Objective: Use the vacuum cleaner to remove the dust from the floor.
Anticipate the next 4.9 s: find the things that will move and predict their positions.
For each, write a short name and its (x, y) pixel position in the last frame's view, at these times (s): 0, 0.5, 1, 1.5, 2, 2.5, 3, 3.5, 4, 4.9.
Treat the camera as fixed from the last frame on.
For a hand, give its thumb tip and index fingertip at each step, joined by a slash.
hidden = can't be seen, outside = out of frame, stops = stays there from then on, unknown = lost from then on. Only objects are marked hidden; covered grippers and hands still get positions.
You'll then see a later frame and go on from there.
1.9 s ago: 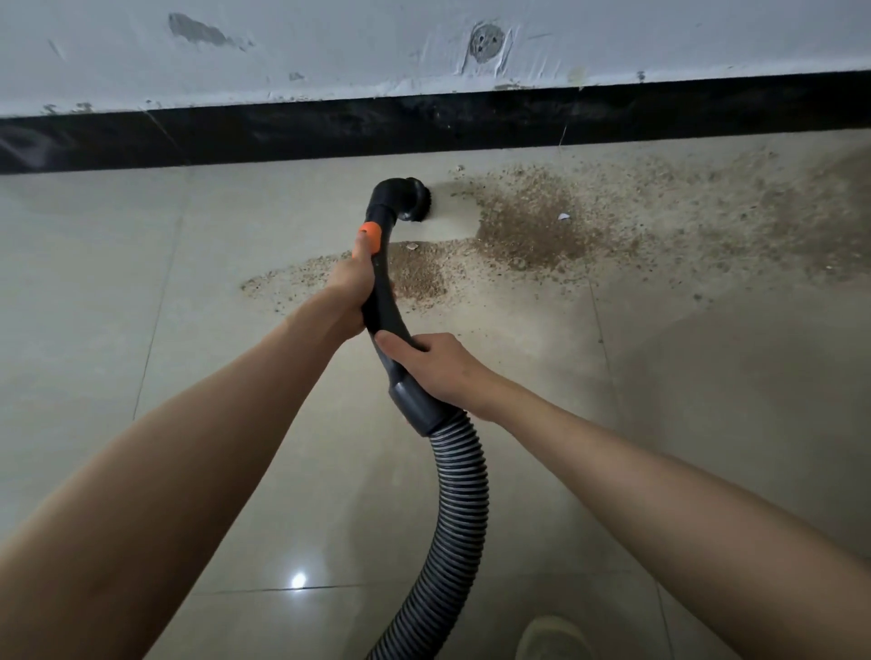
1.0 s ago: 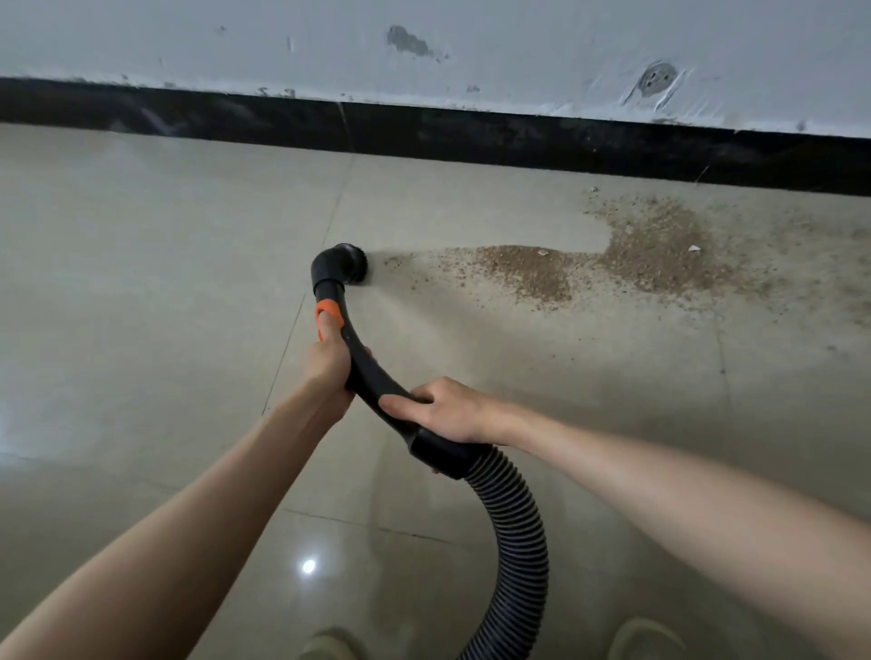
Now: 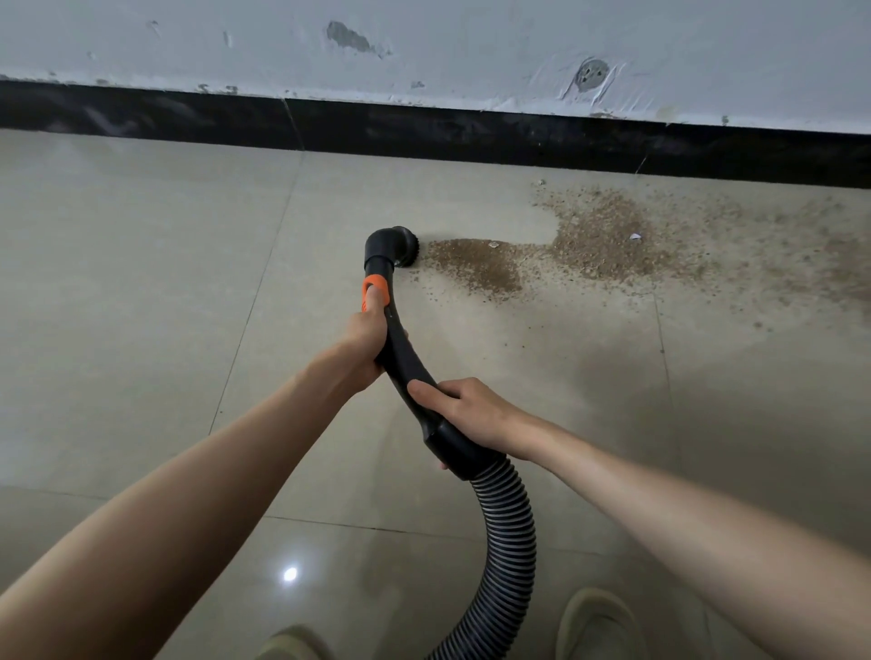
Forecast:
black vacuum handle with brush nozzle and ribbed hose: (403, 362) (483, 359) (515, 342) (381, 345) (376, 396) (404, 397) (448, 417) (457, 407) (474, 396) (529, 393)
left hand: (381, 281)/(398, 321) (474, 274)/(481, 315) (514, 259)/(514, 303) (354, 267)/(373, 302) (338, 319)/(362, 350) (375, 318)/(397, 351) (418, 334)/(438, 364) (433, 326)/(450, 359) (453, 316)/(466, 352) (509, 306)/(521, 345)
right hand: (404, 382)/(432, 421) (480, 379)/(492, 422) (510, 359)/(523, 399) (380, 360)/(410, 396) (384, 419)/(421, 450) (413, 424)/(447, 461) (460, 448)/(485, 483) (467, 431)/(495, 474) (477, 415)/(506, 459) (530, 408)/(553, 449)

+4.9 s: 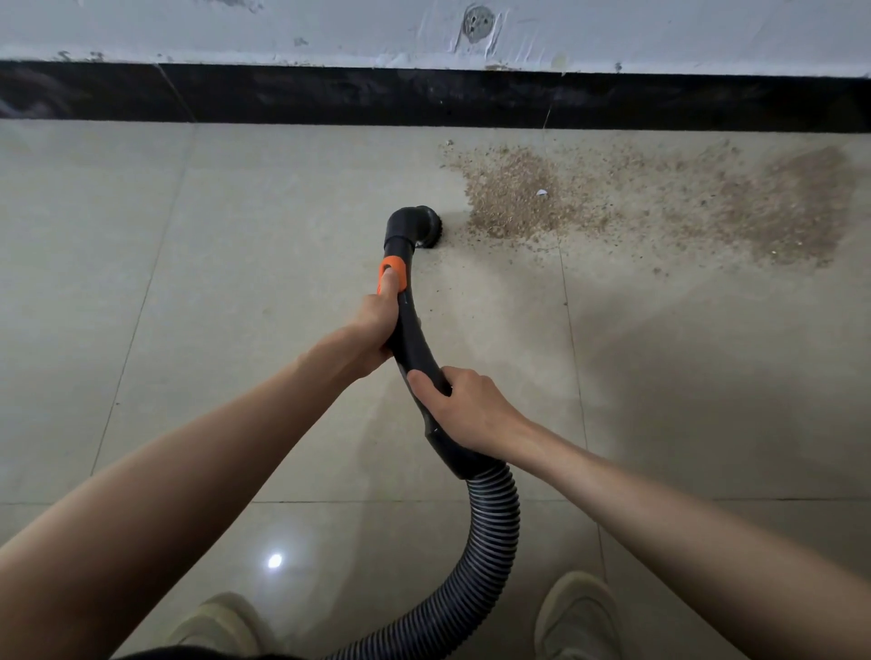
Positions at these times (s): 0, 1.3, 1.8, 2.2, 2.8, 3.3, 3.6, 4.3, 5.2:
black vacuum handle with brush nozzle and ribbed hose: (415, 352) (370, 340) (408, 332) (337, 382) (439, 387) (425, 384) (401, 414) (408, 443) (461, 434)
left hand: (396, 269)/(412, 307) (345, 257)/(366, 297) (397, 249)/(410, 291) (309, 301)/(328, 334) (425, 299)/(436, 339) (413, 300)/(423, 334) (379, 324)/(386, 352) (388, 360)/(403, 393) (455, 356)/(464, 390)
right hand: (409, 367)/(434, 404) (367, 355)/(396, 391) (402, 348)/(426, 386) (337, 399)/(373, 432) (436, 408)/(465, 453) (421, 404)/(454, 444) (394, 441)/(436, 482) (386, 468)/(418, 490) (441, 458)/(462, 486)

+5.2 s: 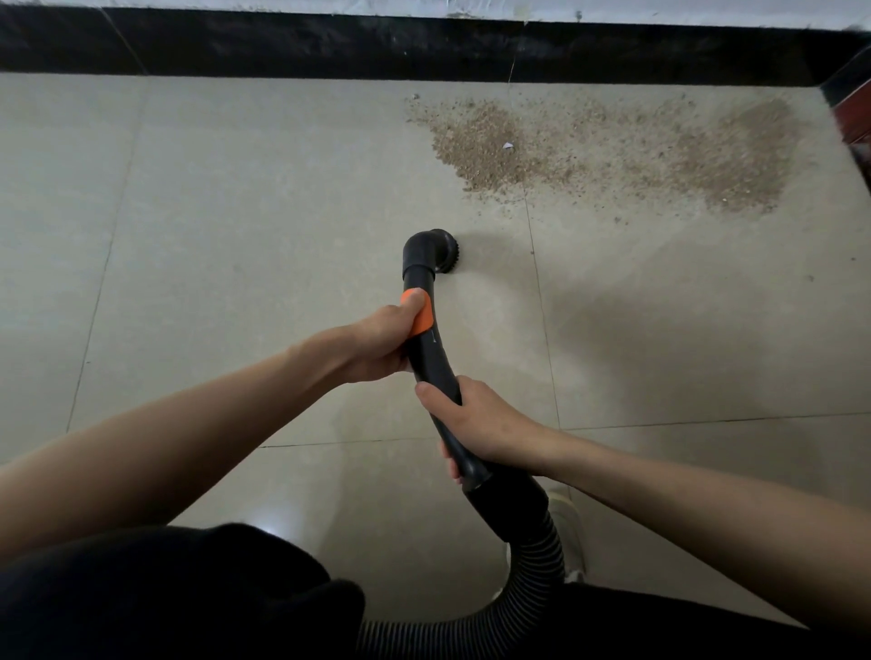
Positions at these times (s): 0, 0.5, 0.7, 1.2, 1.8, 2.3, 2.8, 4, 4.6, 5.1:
black vacuum handle with brush nozzle and ribbed hose: (433, 366) (450, 281) (437, 244) (435, 186) (410, 167) (427, 136) (400, 151) (578, 168) (627, 177) (560, 165)
left hand: (426, 296)/(435, 329) (435, 223)/(444, 260) (428, 188)/(430, 224) (409, 113)/(400, 151) (381, 114)/(398, 152) (409, 65)/(413, 131) (365, 99)/(373, 142) (556, 114)/(546, 149) (618, 118)/(608, 156) (544, 109)/(534, 147)
right hand: (414, 384)/(434, 411) (432, 290)/(447, 318) (422, 252)/(439, 287) (441, 204)/(471, 238) (409, 173)/(436, 190) (431, 138)/(454, 157) (410, 151)/(433, 162) (584, 172)/(602, 186) (629, 178)/(642, 197) (567, 172)/(587, 187)

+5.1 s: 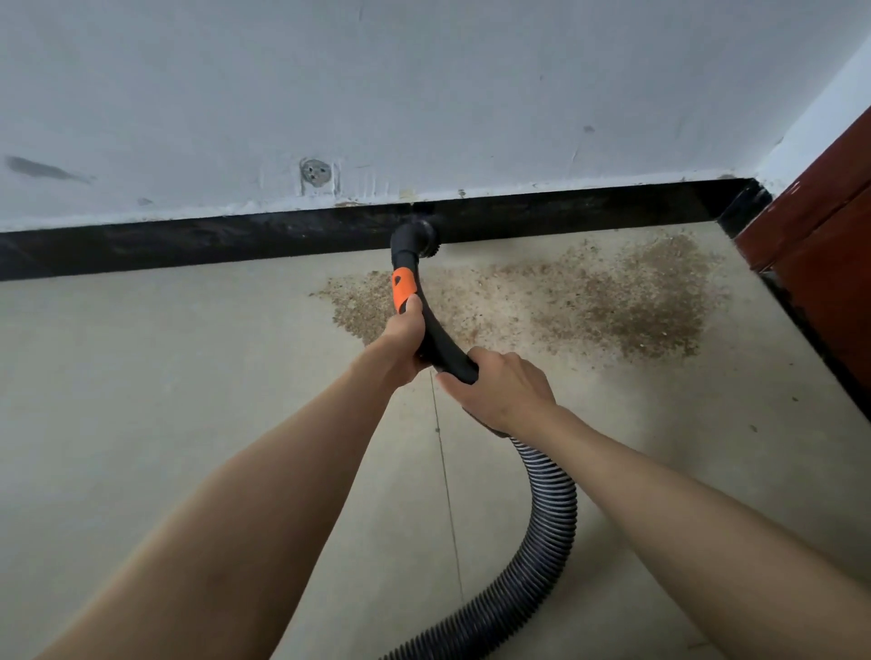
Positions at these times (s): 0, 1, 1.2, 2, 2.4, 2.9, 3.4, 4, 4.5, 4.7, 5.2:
black vacuum handle with brush nozzle and ribbed hose: (442, 351) (299, 379) (305, 373) (385, 359) (444, 347) (518, 343) (504, 341) (367, 361) (314, 408) (329, 407) (366, 399)
left hand: (420, 296)/(424, 324) (275, 308)/(297, 351) (284, 301)/(308, 345) (372, 290)/(383, 325) (430, 285)/(433, 316) (507, 280)/(510, 311) (489, 280)/(493, 308) (344, 293)/(353, 323) (285, 341)/(304, 371) (304, 339)/(325, 376) (349, 326)/(366, 365)
right hand: (439, 369)/(467, 378) (279, 399)/(320, 408) (287, 392)/(328, 404) (368, 372)/(399, 390) (432, 358)/(458, 384) (509, 352)/(534, 381) (494, 349)/(521, 378) (355, 383)/(391, 399) (298, 434)/(339, 438) (315, 434)/(355, 439) (350, 421)/(389, 430)

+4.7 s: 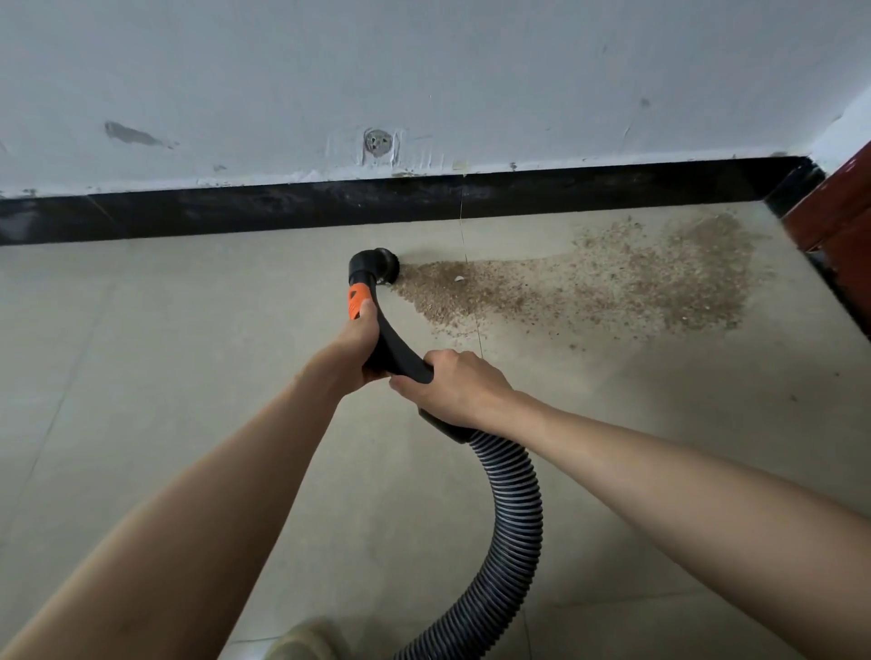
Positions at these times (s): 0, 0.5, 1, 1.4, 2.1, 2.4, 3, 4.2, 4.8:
black vacuum handle with brush nozzle and ribbed hose: (396, 355) (429, 349) (470, 344) (490, 341) (558, 328) (579, 323) (477, 318) (418, 388) (429, 384)
left hand: (373, 293)/(387, 331) (414, 283)/(424, 323) (460, 271)/(463, 316) (482, 271)/(478, 310) (554, 266)/(543, 300) (575, 264)/(564, 296) (463, 253)/(461, 295) (392, 314)/(397, 346) (403, 310)/(406, 342)
right hand: (390, 374)/(422, 383) (421, 364)/(451, 377) (461, 356)/(487, 379) (481, 350)/(501, 375) (553, 337)/(577, 364) (572, 328)/(593, 355) (476, 330)/(498, 353) (420, 414)/(453, 428) (429, 409)/(464, 428)

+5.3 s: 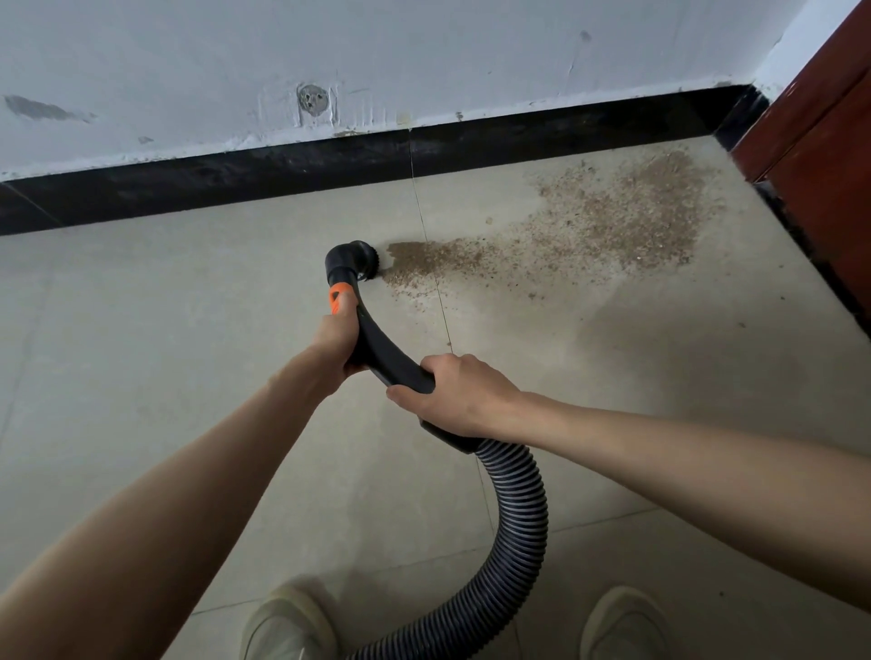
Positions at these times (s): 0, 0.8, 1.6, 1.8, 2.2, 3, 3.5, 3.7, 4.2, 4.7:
black vacuum handle with brush nozzle and ribbed hose: (386, 359) (417, 341) (497, 315) (522, 311) (551, 303) (407, 323) (404, 390) (413, 394) (418, 381) (436, 416)
left hand: (352, 287)/(365, 319) (391, 265)/(398, 298) (478, 239)/(476, 275) (505, 233)/(500, 271) (542, 229)/(527, 265) (379, 253)/(382, 287) (367, 320)/(378, 336) (378, 326)/(391, 346) (392, 320)/(406, 344) (406, 345)/(419, 370)
right hand: (387, 384)/(425, 395) (410, 360)/(443, 377) (494, 329)/(521, 354) (520, 322)/(548, 348) (548, 311)/(576, 335) (406, 343)/(437, 352) (411, 419)/(446, 417) (420, 423)/(460, 435) (407, 401)/(444, 420) (432, 441)/(465, 454)

